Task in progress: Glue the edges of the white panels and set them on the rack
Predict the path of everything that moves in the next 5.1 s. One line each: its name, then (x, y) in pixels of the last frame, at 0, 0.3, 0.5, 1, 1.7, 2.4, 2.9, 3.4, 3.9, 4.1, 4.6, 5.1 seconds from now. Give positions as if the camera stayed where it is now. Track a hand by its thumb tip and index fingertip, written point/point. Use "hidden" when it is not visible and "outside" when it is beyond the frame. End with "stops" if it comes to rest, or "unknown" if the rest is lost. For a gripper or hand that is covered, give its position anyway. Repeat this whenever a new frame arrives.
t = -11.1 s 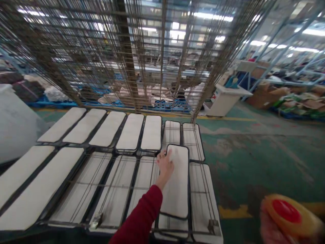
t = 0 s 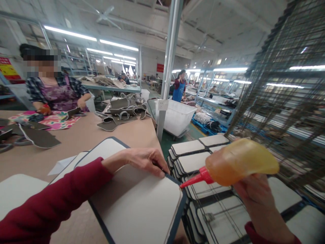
amber glue bottle with red nozzle: (239, 163) (238, 163) (238, 161) (234, 161) (227, 164) (223, 153) (220, 155) (220, 160) (219, 166) (219, 166) (219, 165) (219, 160)
white panel with dark border: (133, 198) (133, 195) (134, 193) (134, 191) (131, 188) (129, 187) (129, 188) (126, 190) (123, 188) (122, 186) (124, 178) (133, 175)
left hand: (167, 179)/(171, 182) (164, 175)/(169, 178) (164, 169)/(168, 172) (161, 162)/(165, 167) (159, 157)/(161, 162) (157, 162)/(162, 165) (157, 158)/(160, 164) (155, 157)/(158, 161) (152, 155)/(157, 158) (150, 154)/(154, 156) (147, 146)/(150, 148) (146, 138)/(149, 138)
right hand: (234, 167)/(239, 155) (231, 169)/(236, 161) (234, 167)/(238, 151) (230, 166)/(233, 160) (222, 167)/(229, 151) (220, 156)/(226, 144) (218, 158)/(223, 149) (217, 165)/(222, 155) (213, 169)/(220, 151) (211, 169)/(219, 153) (214, 170)/(219, 160) (215, 162)/(226, 159)

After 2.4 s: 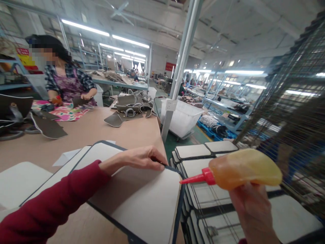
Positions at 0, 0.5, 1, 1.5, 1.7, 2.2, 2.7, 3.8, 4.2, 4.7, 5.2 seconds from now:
amber glue bottle with red nozzle: (243, 169) (239, 172) (238, 178) (237, 184) (236, 184) (236, 183) (237, 177) (210, 154) (204, 149) (205, 141) (203, 146)
white panel with dark border: (131, 194) (130, 196) (127, 198) (123, 195) (123, 192) (125, 183) (136, 179) (143, 169) (143, 164) (142, 167) (139, 170)
left hand: (164, 170)/(168, 174) (164, 167)/(166, 173) (162, 164)/(164, 169) (158, 162)/(163, 165) (156, 159)/(160, 163) (153, 150)/(155, 151) (152, 141)/(155, 140) (147, 139)/(147, 141) (145, 138)/(145, 139) stops
right hand: (239, 174)/(246, 158) (237, 175)/(242, 164) (235, 183)/(240, 171) (231, 188)/(236, 166) (227, 188)/(234, 167) (230, 189)/(236, 176) (232, 180)/(245, 177) (206, 157)/(215, 154) (200, 153)/(207, 148) (202, 142)/(209, 139) (200, 149)/(205, 146)

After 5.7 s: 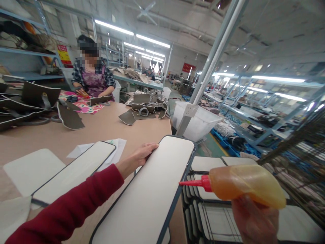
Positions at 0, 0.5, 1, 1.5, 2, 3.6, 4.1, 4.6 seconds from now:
amber glue bottle with red nozzle: (244, 185) (244, 191) (242, 196) (240, 199) (237, 201) hidden hidden (237, 174)
white panel with dark border: (148, 192) (151, 192) (153, 189) (155, 186) (155, 181) (153, 162) (158, 157) (152, 164)
left hand: (160, 147)/(160, 148) (160, 145)/(159, 146) (160, 142)/(158, 143) (159, 139)/(159, 140) (156, 138)/(156, 139) (140, 131)/(143, 133) (134, 134)/(135, 135) (138, 136)/(138, 137)
right hand: (239, 191)/(250, 181) (236, 196)/(249, 187) (233, 201)/(247, 188) (230, 205)/(242, 189) (225, 210)/(235, 194) unknown

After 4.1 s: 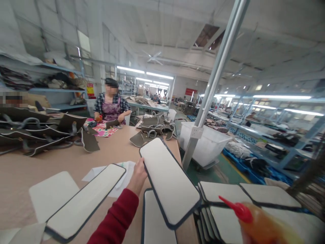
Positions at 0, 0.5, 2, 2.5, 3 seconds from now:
amber glue bottle with red nozzle: hidden (256, 204) (208, 215) (216, 207) (218, 213)
white panel with dark border: (169, 182) (164, 189) hidden (183, 185) (192, 189)

